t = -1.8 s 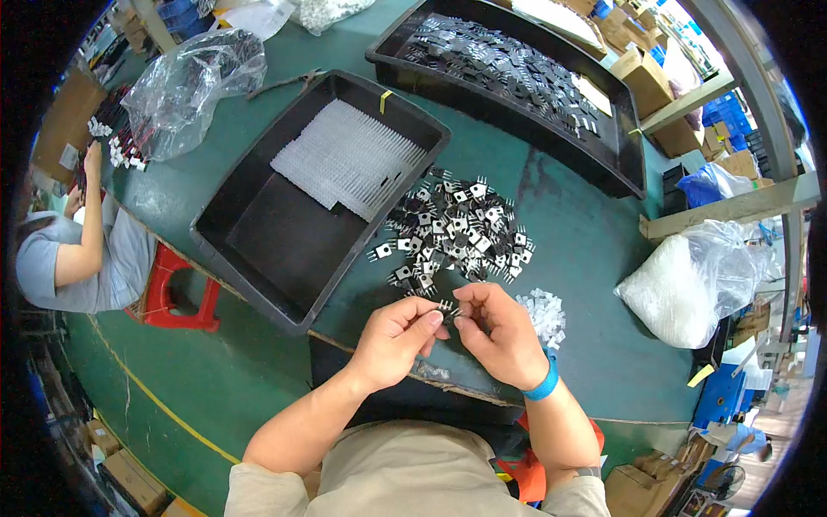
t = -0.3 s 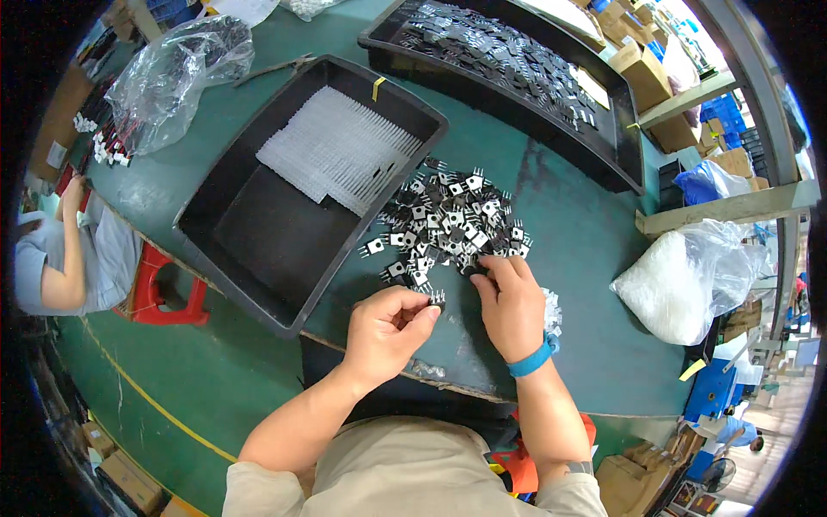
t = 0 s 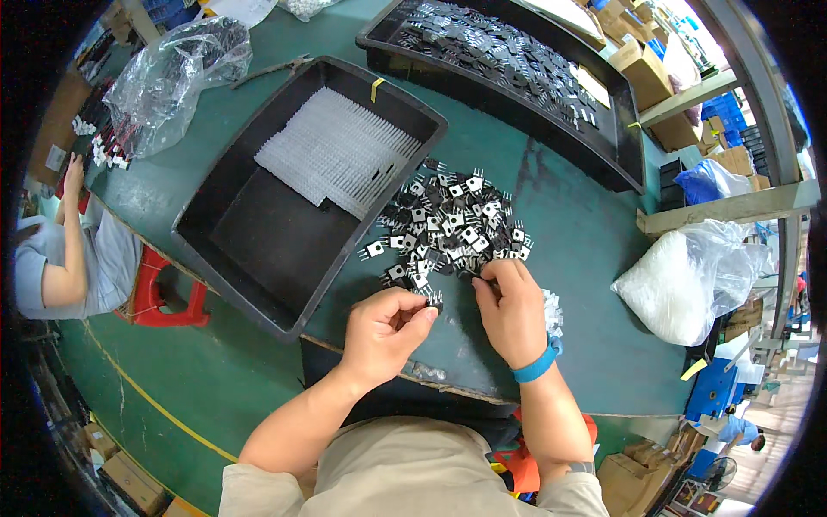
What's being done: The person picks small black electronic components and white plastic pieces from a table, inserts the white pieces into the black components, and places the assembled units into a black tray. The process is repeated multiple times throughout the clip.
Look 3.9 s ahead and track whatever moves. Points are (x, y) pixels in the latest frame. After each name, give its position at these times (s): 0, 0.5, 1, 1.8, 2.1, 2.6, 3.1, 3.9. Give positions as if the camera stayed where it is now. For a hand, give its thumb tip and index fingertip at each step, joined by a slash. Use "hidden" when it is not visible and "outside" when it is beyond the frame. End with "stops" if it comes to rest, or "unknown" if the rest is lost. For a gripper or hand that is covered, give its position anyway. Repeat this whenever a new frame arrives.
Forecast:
stack of black three-pin components: (433, 300) (432, 306) (434, 313) (432, 312) (432, 311) (439, 322) (443, 327) (400, 324)
black three-pin component: (478, 275) (444, 312) (441, 316) hidden hidden hidden hidden hidden
black three-pin component: hidden (468, 278) (468, 278) (465, 291) (455, 323) (447, 324) hidden hidden
left hand: (430, 315)/(429, 309) (425, 317)/(425, 313) (432, 327)/(425, 320) (431, 331)/(426, 319) (432, 329)/(425, 318) (439, 339)/(430, 326) (436, 337)/(428, 330) (397, 339)/(390, 326)
right hand: (479, 282)/(489, 277) (438, 326)/(452, 319) (441, 322)/(445, 319) (467, 295)/(474, 286) (457, 332)/(458, 302) (447, 328)/(450, 323) (447, 332)/(449, 325) (439, 299)/(447, 287)

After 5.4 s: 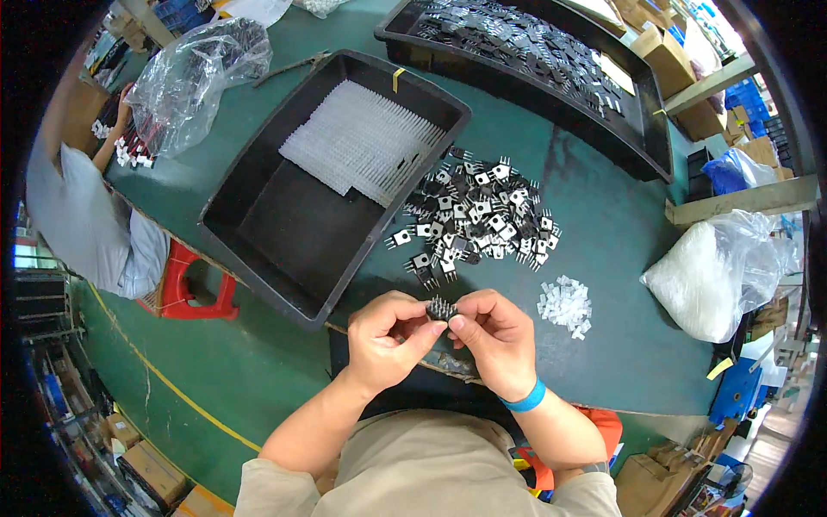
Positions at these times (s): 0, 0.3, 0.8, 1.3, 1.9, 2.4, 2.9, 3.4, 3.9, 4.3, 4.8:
stack of black three-pin components: (441, 310) (442, 313) (434, 311) (444, 311) (474, 331) (499, 341) (521, 349) (524, 353) (524, 349) (522, 348) (525, 355)
black three-pin component: (470, 257) (470, 257) (467, 257) (460, 317) (486, 337) hidden hidden hidden hidden hidden hidden
left hand: (439, 327)/(426, 312) (443, 328)/(427, 316) (437, 328)/(422, 311) (440, 330)/(430, 313) (475, 346)/(461, 332) (501, 361)/(491, 339) (505, 362)/(514, 338) (509, 358)/(519, 340) (517, 367)/(520, 342) stops
right hand: (452, 320)/(455, 313) (453, 323)/(453, 319) (474, 268)/(478, 255) (460, 325)/(466, 316) (485, 340)/(487, 337) (510, 349)/(511, 348) (512, 364)/(525, 333) (515, 363)/(520, 339) (583, 336)/(589, 326) (579, 333)/(585, 329) (572, 346)/(583, 340)

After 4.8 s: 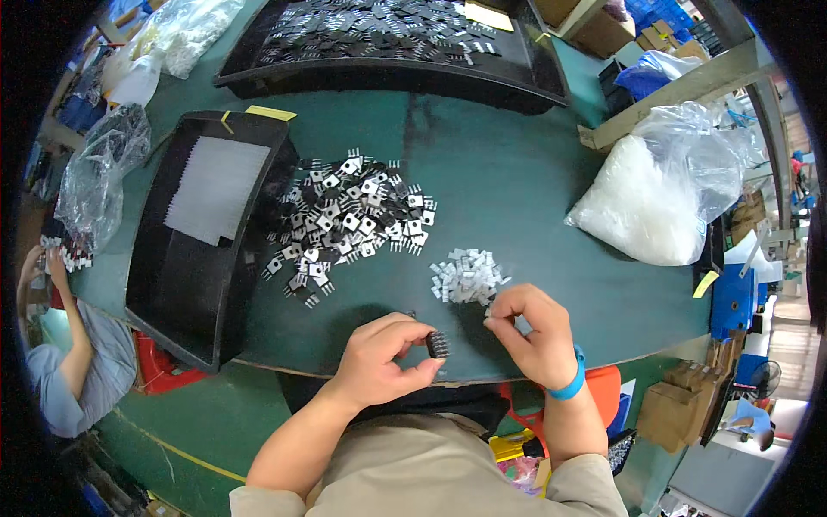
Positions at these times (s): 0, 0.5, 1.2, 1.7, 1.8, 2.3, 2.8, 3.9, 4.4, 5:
small white plastic sleeve: (488, 313) (446, 336) (441, 337) (441, 327) stops
small white plastic sleeve: hidden hidden hidden (491, 307) (489, 307) (473, 316) (454, 334) (447, 336) stops
right hand: (490, 323)/(498, 313) (461, 341)/(459, 332) (516, 292)/(517, 280) (499, 313)/(499, 301) (498, 316)/(498, 304) (477, 327)/(483, 316) (464, 338)/(468, 328) (476, 337)/(461, 317) (464, 330)/(467, 294) (476, 323)/(480, 313)

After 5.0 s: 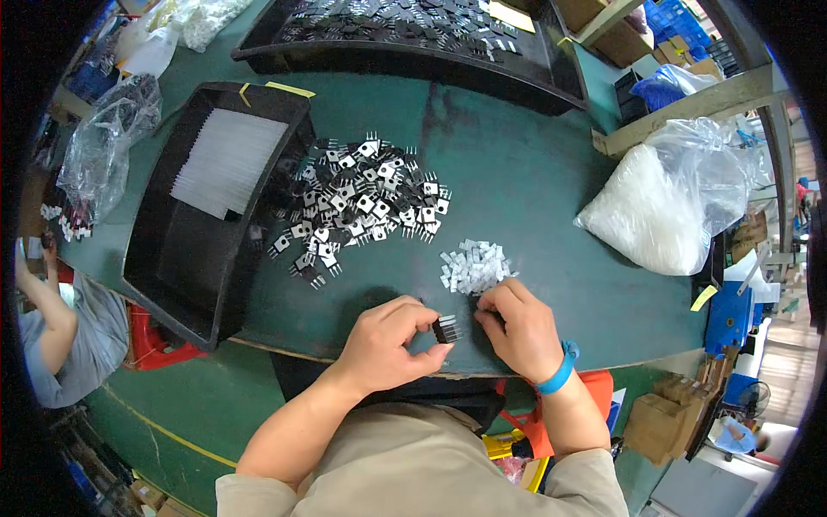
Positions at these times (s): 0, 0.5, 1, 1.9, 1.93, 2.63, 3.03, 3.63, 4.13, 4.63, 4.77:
small white plastic sleeve: (478, 306) (456, 317) (446, 320) stops
small white plastic sleeve: hidden hidden hidden (483, 274) (482, 275) (452, 322) stops
small white plastic sleeve: hidden hidden hidden hidden hidden hidden hidden (469, 288) (475, 299) (461, 324) (458, 327)
right hand: (481, 317)/(486, 306) (460, 317)/(465, 312) (468, 321)/(464, 313) (489, 282)/(492, 271) (489, 282)/(493, 272) (465, 325)/(465, 317) (477, 329)/(464, 317) (478, 298)/(477, 282) (476, 308)/(482, 294) (470, 329)/(473, 317) (468, 331)/(468, 319)

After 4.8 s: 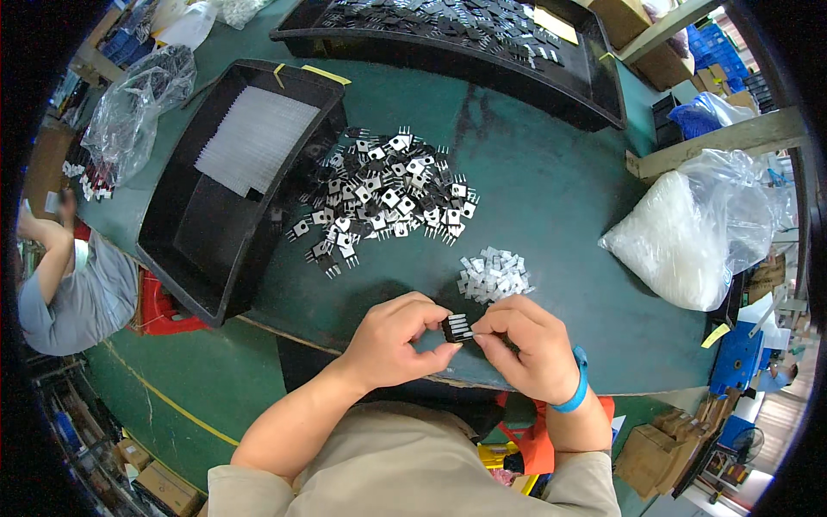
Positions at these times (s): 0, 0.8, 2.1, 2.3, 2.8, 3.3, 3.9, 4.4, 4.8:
stack of black three-pin components: (456, 328) (456, 328) (457, 327) (458, 327) (455, 325) (462, 334) (384, 353) (219, 223) (244, 202)
left hand: (451, 346)/(445, 319) (452, 345)/(445, 318) (452, 346)/(446, 319) (453, 345)/(447, 317) (452, 344)/(442, 317) (453, 352)/(451, 319) (377, 379)/(367, 341) (229, 246)/(216, 229) (252, 212)/(238, 213)
right hand: (479, 340)/(481, 328) (520, 319)/(515, 304) (475, 344)/(478, 332) (474, 344)/(478, 329) (482, 354)/(475, 342) (466, 354)/(459, 313) (400, 372)/(377, 335) (377, 399)/(354, 326) (375, 400)/(355, 361)

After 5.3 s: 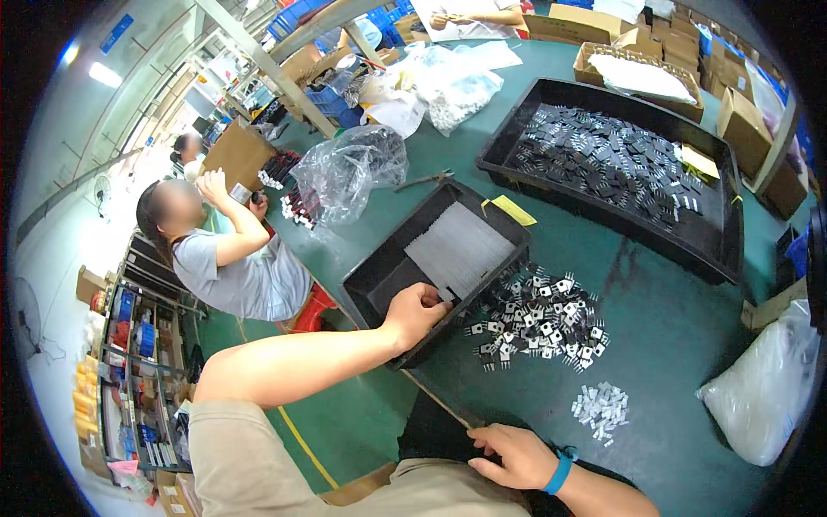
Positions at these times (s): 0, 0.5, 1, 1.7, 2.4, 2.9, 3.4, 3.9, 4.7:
black three-pin component: hidden hidden hidden hidden hidden hidden (594, 348) (599, 350) (572, 377)
left hand: (450, 306)/(436, 301) (449, 306)/(431, 302) (452, 306)/(442, 309) (458, 308)/(451, 311) (448, 314)/(452, 310) (482, 392)/(494, 379) (548, 399)/(553, 387) (543, 403)/(549, 395) (537, 391)/(544, 383)

